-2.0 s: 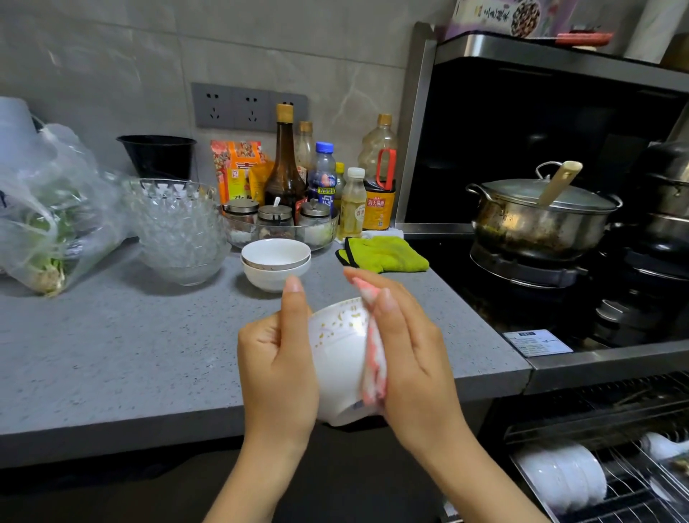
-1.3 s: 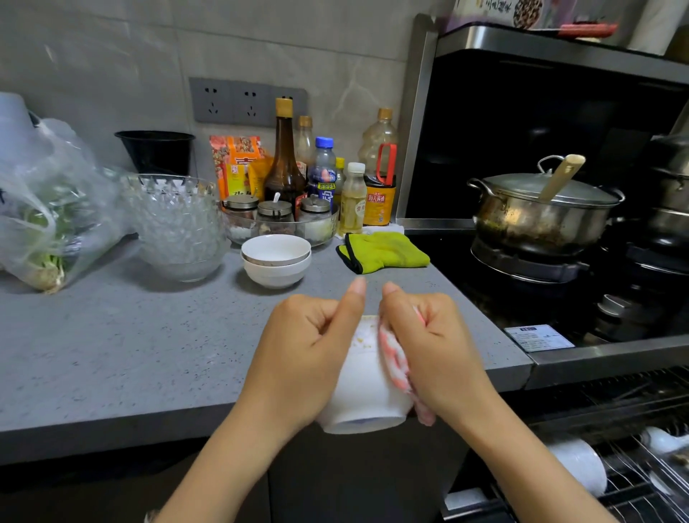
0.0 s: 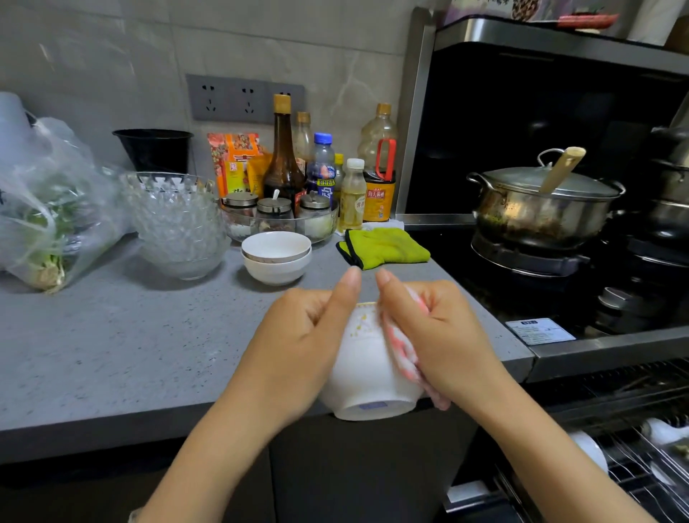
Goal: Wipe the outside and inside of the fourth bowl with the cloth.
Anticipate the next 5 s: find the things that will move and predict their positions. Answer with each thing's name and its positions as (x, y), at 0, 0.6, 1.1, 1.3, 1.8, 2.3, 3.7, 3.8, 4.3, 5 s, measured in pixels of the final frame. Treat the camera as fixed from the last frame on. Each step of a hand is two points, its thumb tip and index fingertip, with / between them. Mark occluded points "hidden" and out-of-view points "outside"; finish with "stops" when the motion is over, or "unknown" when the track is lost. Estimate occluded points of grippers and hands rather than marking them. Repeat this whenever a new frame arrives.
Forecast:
white bowl with gold-patterned rim: (369, 361) (362, 362) (357, 362) (365, 362) (354, 368) (349, 359) (344, 367) (348, 361) (371, 354) (358, 363)
pink and white striped cloth: (405, 348) (345, 348) (422, 358) (422, 354) (399, 357) (392, 352) (367, 364) (398, 357) (429, 359) (393, 401)
left hand: (359, 264)/(329, 341) (318, 258)/(335, 344) (316, 283)/(333, 327) (324, 261)/(332, 336) (314, 262)/(321, 342) (302, 272)/(317, 345) (314, 272)/(313, 358) (306, 268)/(312, 348) (328, 263)/(359, 292) (347, 341)/(358, 317)
right hand: (380, 270)/(408, 357) (351, 304)/(340, 255) (418, 264)/(405, 360) (414, 258)/(419, 367) (403, 278)/(351, 331) (397, 277)/(345, 296) (370, 297)/(329, 272) (396, 284)/(346, 282) (444, 273)/(430, 376) (378, 338)/(381, 400)

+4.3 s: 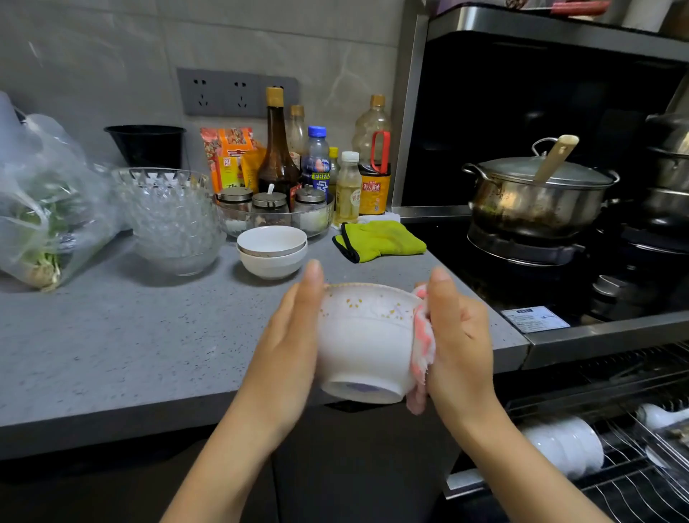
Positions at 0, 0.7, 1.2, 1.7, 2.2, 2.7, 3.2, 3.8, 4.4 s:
white bowl with gold-patterned rim: (365, 342) (354, 351) (330, 349) (329, 365) (323, 356) (324, 331) (328, 321) (345, 312) (327, 323)
pink and white striped cloth: (422, 345) (389, 387) (360, 381) (354, 404) (345, 383) (350, 354) (341, 357) (334, 364) (322, 375)
left hand: (320, 252)/(354, 281) (343, 330)/(353, 307) (306, 319)/(321, 309) (299, 338)/(316, 321) (305, 329)/(308, 303) (309, 320)/(306, 277) (323, 316)/(312, 280) (336, 322)/(320, 289) (301, 300)/(306, 290)
right hand: (436, 260)/(423, 361) (373, 326)/(377, 387) (335, 427)/(322, 373) (350, 420)/(325, 397) (341, 393)/(326, 387) (337, 366)/(326, 352) (328, 364)/(320, 350) (320, 367)/(314, 352) (318, 372)/(305, 356)

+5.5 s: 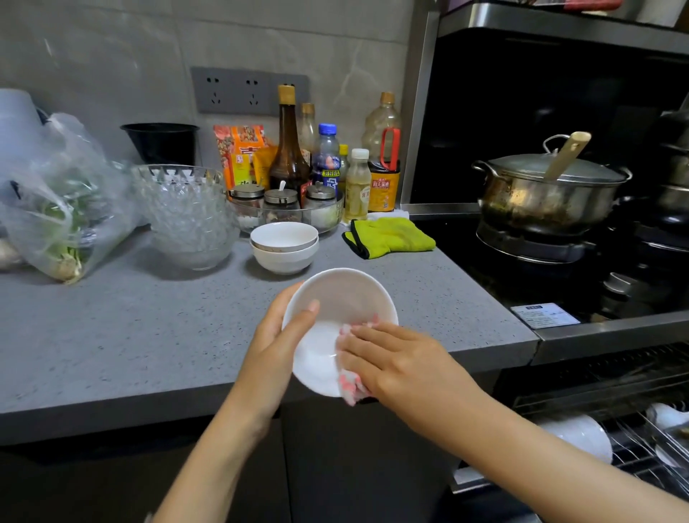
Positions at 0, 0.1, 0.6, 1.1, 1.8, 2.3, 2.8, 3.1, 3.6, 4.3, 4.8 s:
white bowl with gold-patterned rim: (337, 329) (343, 314) (353, 387) (353, 362) (346, 337) (345, 333) (339, 306) (327, 309) (320, 320) (309, 293) (327, 292)
pink and white striped cloth: (353, 364) (334, 371) (391, 395) (367, 379) (330, 371) (358, 371) (415, 305) (397, 332) (354, 291) (356, 306) (391, 311)
left hand: (316, 300)/(324, 281) (325, 311)/(322, 285) (345, 329)/(366, 324) (328, 318)/(349, 318) (311, 310)/(333, 307) (282, 285)/(344, 304) (313, 292)/(342, 277) (272, 280)/(312, 272) (284, 271)/(321, 271) (258, 254)/(291, 257) (282, 252)/(307, 257)
right hand: (353, 363)/(348, 359) (330, 374)/(324, 369) (385, 374)/(364, 362) (362, 455)/(341, 399) (328, 394)/(297, 374) (327, 392)/(357, 373) (383, 317)/(368, 274) (360, 304)/(344, 303) (332, 302)/(318, 257) (359, 323)/(343, 271) (398, 270)/(364, 256)

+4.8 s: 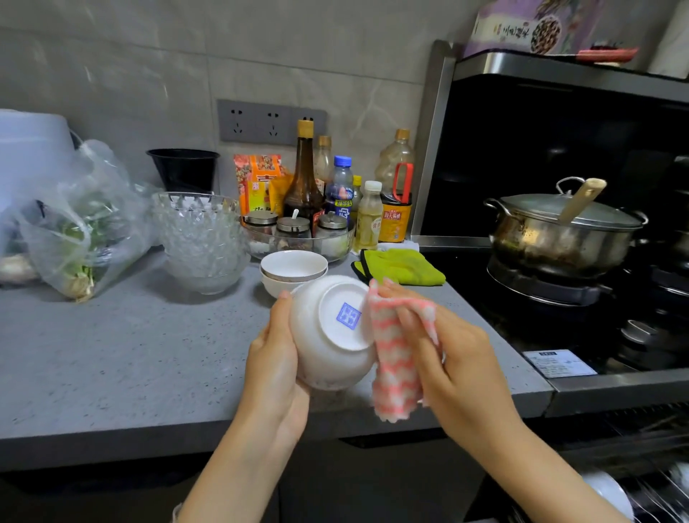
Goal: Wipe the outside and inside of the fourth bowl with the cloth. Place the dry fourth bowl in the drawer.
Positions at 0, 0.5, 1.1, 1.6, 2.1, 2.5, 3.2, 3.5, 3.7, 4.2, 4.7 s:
white bowl with gold-patterned rim: (333, 331) (341, 345) (541, 406) (671, 487) outside (648, 503) (604, 509) (601, 506) (598, 504) (601, 503) (605, 507)
pink and white striped cloth: (397, 354) (455, 365) stops
left hand: (290, 288)/(315, 294) (307, 297)/(327, 304) (541, 350)/(578, 370) (643, 431)/(650, 456) (654, 515)/(616, 468) (655, 522)/(613, 471) outside/(613, 477) outside/(611, 477) outside/(611, 478) outside/(615, 478) outside/(615, 476)
right hand: (406, 316)/(372, 299) (435, 332)/(430, 316) (599, 382)/(550, 366) outside outside (648, 463)/(648, 459) (612, 470)/(606, 465) (607, 476)/(604, 468) (608, 476)/(603, 469) (615, 476)/(602, 467) (627, 459)/(621, 459)

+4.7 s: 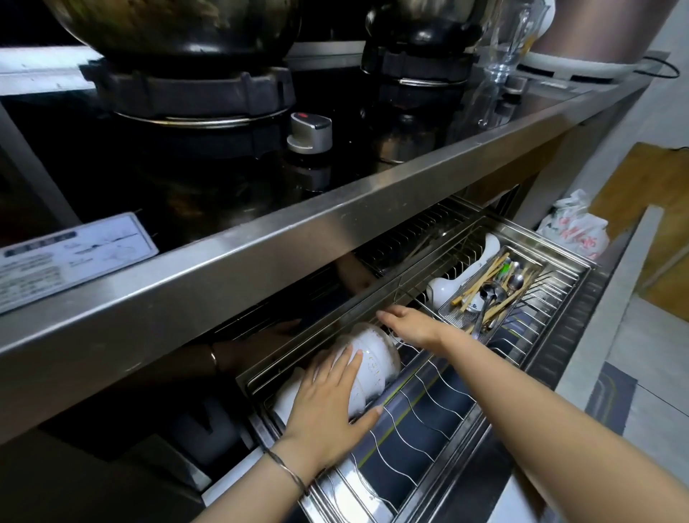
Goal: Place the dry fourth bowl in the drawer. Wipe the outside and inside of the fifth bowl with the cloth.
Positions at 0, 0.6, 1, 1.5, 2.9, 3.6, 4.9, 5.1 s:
left hand: (380, 406)/(361, 342) (340, 486)/(356, 367) unknown
right hand: (375, 312)/(376, 310) (424, 328)/(410, 275) unknown

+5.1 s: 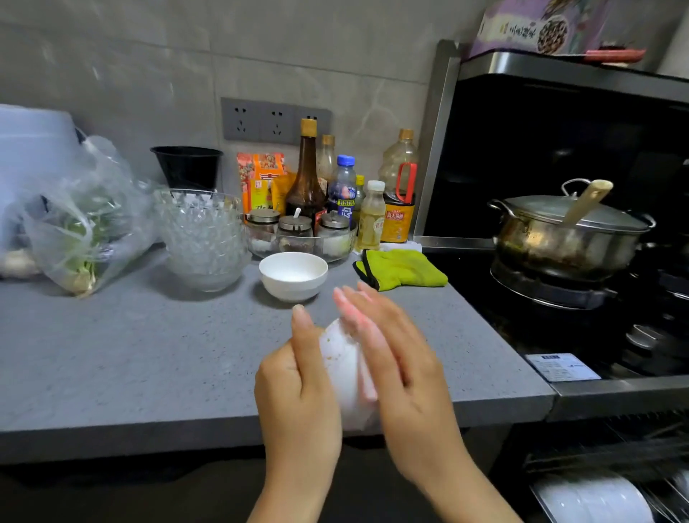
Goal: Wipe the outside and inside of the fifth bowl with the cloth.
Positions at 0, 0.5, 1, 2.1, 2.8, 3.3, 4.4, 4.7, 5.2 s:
pink and white striped cloth: (363, 356) (406, 357) (412, 362) (381, 349) (370, 351) (361, 350) (311, 369) (371, 360) (361, 353)
white bowl with gold-patterned rim: (344, 375) (361, 389) (373, 399) (321, 373) (319, 376) (322, 379) (322, 387) (322, 390) (334, 393)
left hand: (306, 304)/(344, 367) (354, 336)/(322, 391) (356, 312)/(318, 373) (266, 293)/(272, 367) (273, 275)/(276, 366) (284, 283)/(286, 364) (277, 297)/(313, 381) (270, 291)/(270, 371) (333, 282)/(321, 360)
right hand: (365, 327)/(334, 289) (383, 312)/(360, 336) (400, 316)/(414, 393) (371, 311)/(329, 328) (355, 307)/(318, 313) (358, 304)/(317, 319) (323, 361)/(302, 306) (369, 314)/(334, 351) (349, 305)/(352, 379)

